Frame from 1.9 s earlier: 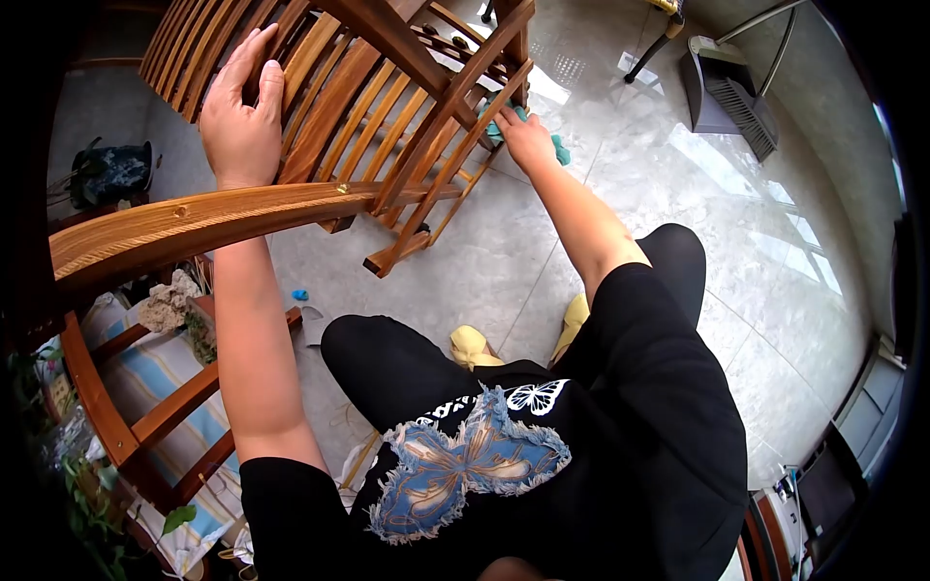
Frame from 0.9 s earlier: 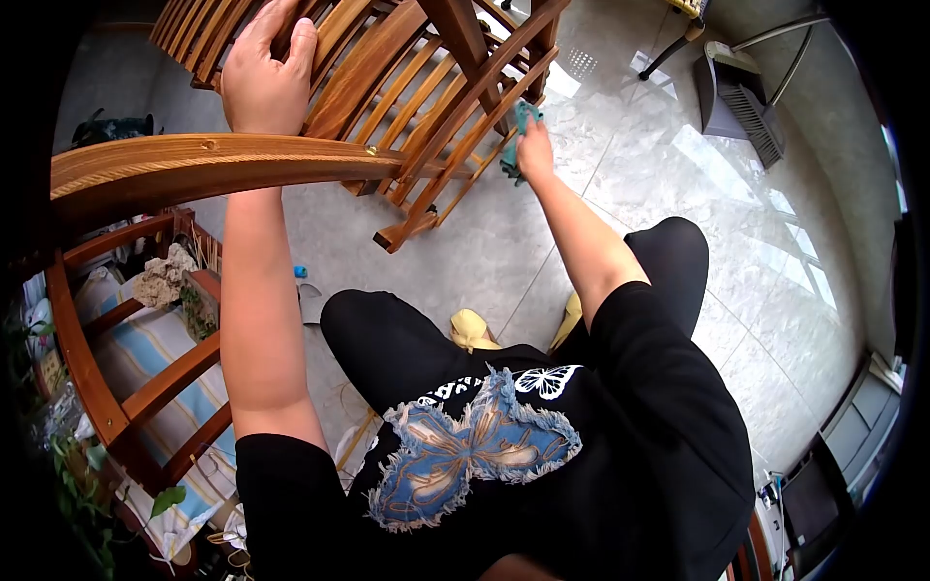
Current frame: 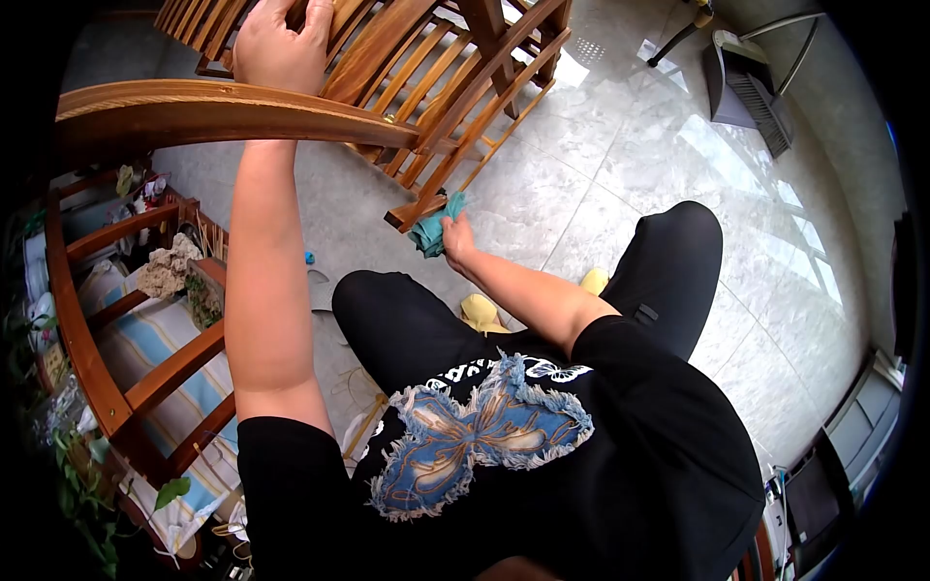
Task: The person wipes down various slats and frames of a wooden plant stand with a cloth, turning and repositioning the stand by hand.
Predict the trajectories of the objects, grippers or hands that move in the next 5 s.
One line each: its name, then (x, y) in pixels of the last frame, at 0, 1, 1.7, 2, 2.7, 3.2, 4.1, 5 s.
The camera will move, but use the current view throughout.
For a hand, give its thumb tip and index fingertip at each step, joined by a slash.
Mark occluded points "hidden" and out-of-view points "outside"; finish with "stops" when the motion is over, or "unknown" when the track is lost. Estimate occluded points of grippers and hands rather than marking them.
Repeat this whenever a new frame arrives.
teal cleaning cloth: (434, 228) (543, 120) (461, 156) (420, 210) (583, 72) (493, 57) (121, 185) (456, 126)
right hand: (442, 216)/(447, 203) (559, 98)/(538, 100) (465, 193)/(458, 142) (426, 242)/(413, 202) (598, 70)/(594, 2) (490, 105)/(482, 45) (188, 225)/(75, 246) (495, 159)/(441, 138)

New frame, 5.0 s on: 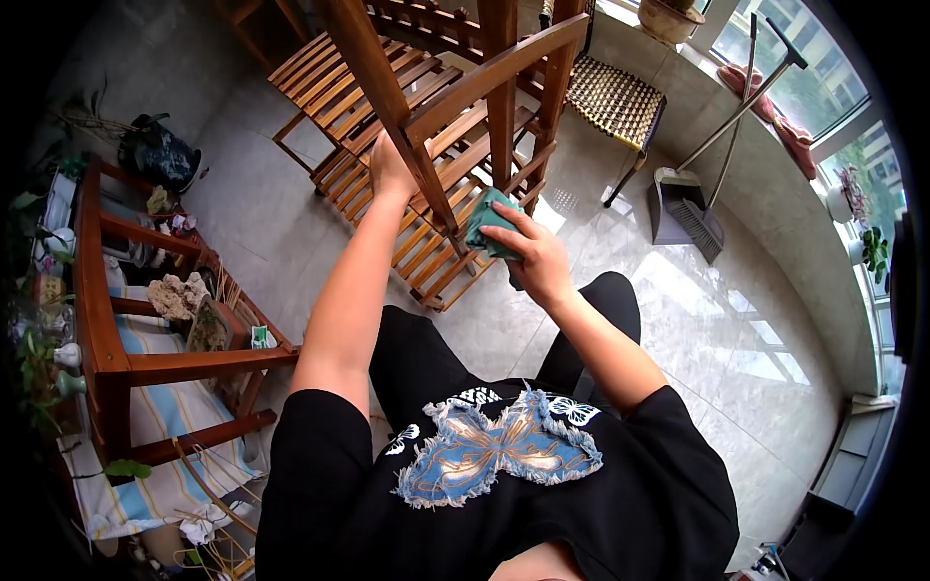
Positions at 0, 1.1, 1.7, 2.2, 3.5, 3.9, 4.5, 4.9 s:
teal cleaning cloth: (493, 225) (569, 78) (543, 158) (534, 126) (591, 133) outside outside (548, 62)
left hand: (423, 135)/(420, 115) (413, 136)/(412, 117) (411, 138)/(413, 118) (410, 137)/(411, 119) (415, 133)/(411, 126) (418, 132)/(410, 132) (422, 133)/(413, 125) (419, 133)/(421, 122)
right hand: (509, 249)/(485, 229) (564, 105)/(566, 63) (529, 194)/(534, 154) (528, 126)/(516, 90) (635, 111)/(637, 57) outside unknown

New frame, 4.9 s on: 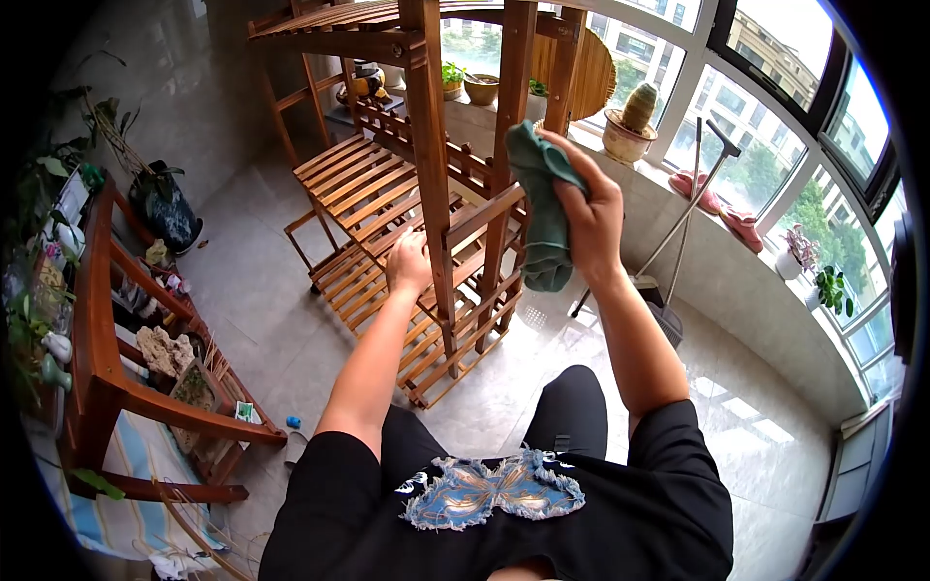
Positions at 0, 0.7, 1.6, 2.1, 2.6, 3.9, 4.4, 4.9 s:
teal cleaning cloth: (542, 200) (451, 228) (581, 195) (565, 229) (515, 257) (451, 335) (441, 330) (510, 361)
right hand: (565, 167)/(556, 112) (459, 270)/(438, 234) (593, 172)/(579, 144) (581, 217)/(573, 186) (504, 284)/(500, 248) (451, 363)/(444, 332) (469, 357)/(439, 342) (521, 349)/(520, 322)

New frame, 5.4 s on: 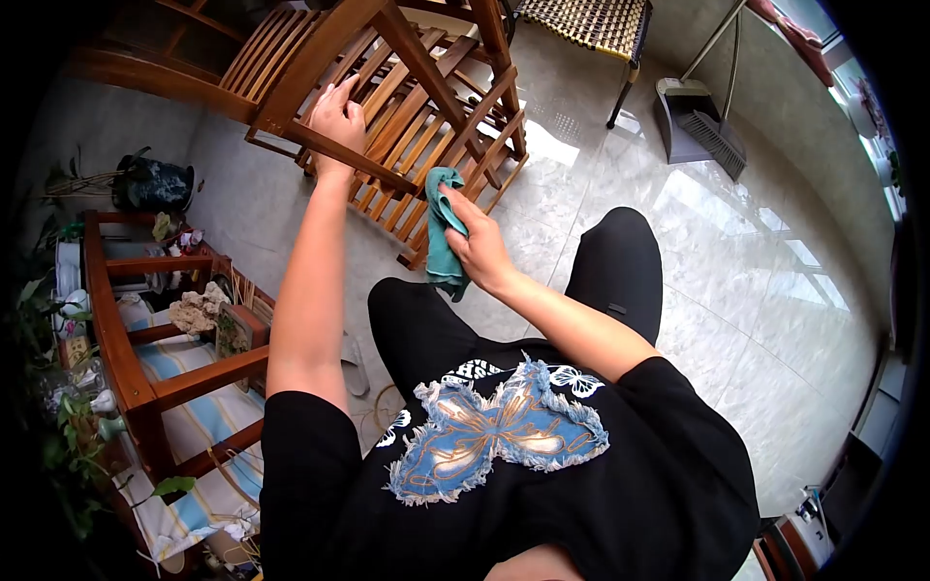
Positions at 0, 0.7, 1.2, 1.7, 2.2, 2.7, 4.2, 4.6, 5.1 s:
teal cleaning cloth: (443, 229) (449, 228) (536, 173) (514, 213) (531, 140) (524, 80) outside outside outside
left hand: (349, 102)/(356, 72) (349, 100)/(359, 71) (350, 102)/(358, 75) (347, 103)/(354, 76) (349, 102)/(354, 76) (351, 103)/(351, 79) (350, 107)/(353, 90) (352, 104)/(350, 90) (329, 214)/(302, 193)
right hand: (448, 231)/(439, 187) (446, 245)/(455, 203) (541, 169)/(555, 162) (530, 200)/(535, 194) (538, 123)/(533, 122) (519, 47)/(515, 57) outside outside outside

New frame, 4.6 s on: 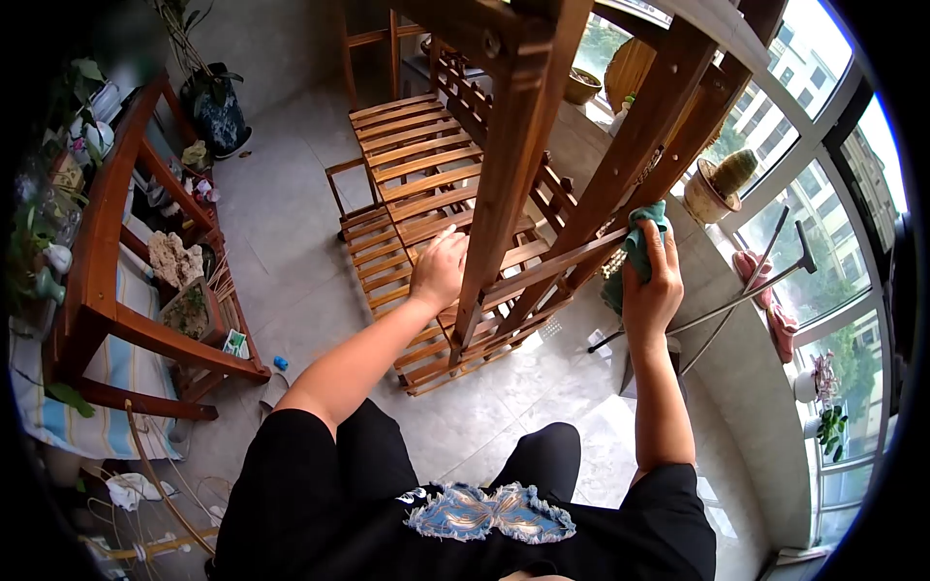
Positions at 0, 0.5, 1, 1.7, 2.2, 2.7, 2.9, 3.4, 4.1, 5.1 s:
teal cleaning cloth: (638, 247) (652, 277) hidden hidden hidden hidden outside outside outside outside
left hand: (468, 255)/(471, 241) (406, 326)/(394, 293) (245, 520)/(259, 511) unknown
right hand: (635, 255)/(646, 219) (656, 293)/(649, 250) unknown

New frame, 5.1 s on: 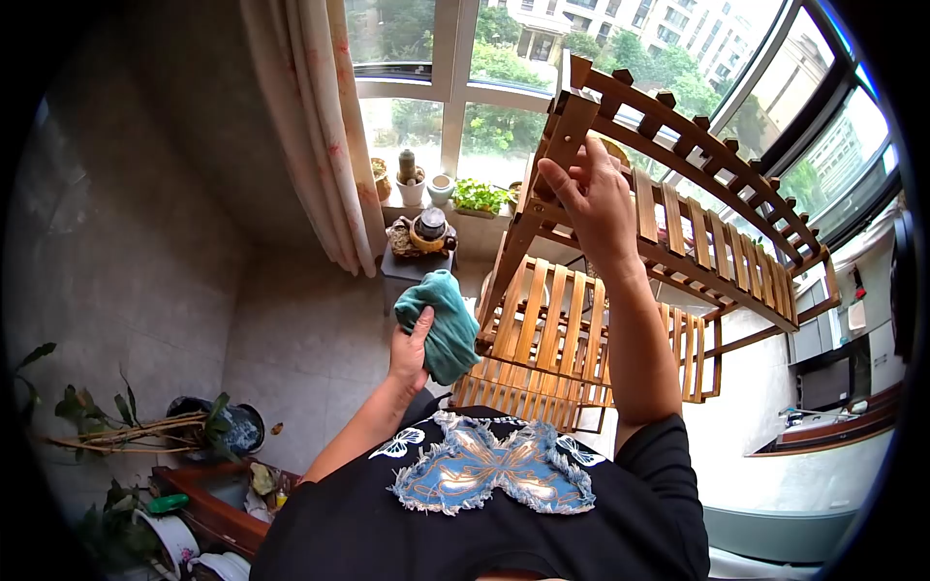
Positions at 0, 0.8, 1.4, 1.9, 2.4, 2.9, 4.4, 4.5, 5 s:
teal cleaning cloth: (440, 322) (474, 238) (587, 101) (579, 214) (546, 198) (531, 214) (561, 231) (544, 240) (499, 280)
left hand: (427, 308)/(432, 298) (473, 227)/(481, 228) (585, 110)/(596, 68) (574, 243)/(601, 214) (544, 221)/(563, 183) (532, 193)/(535, 160) (547, 244)/(566, 223) (541, 263)/(561, 247) (494, 272)/(513, 253)
right hand: (541, 162)/(572, 139) (597, 203)/(604, 213) (606, 191)/(601, 197) (637, 222)/(622, 205) (645, 210)/(616, 210) (657, 222)/(627, 219) (639, 215)/(624, 212) stops

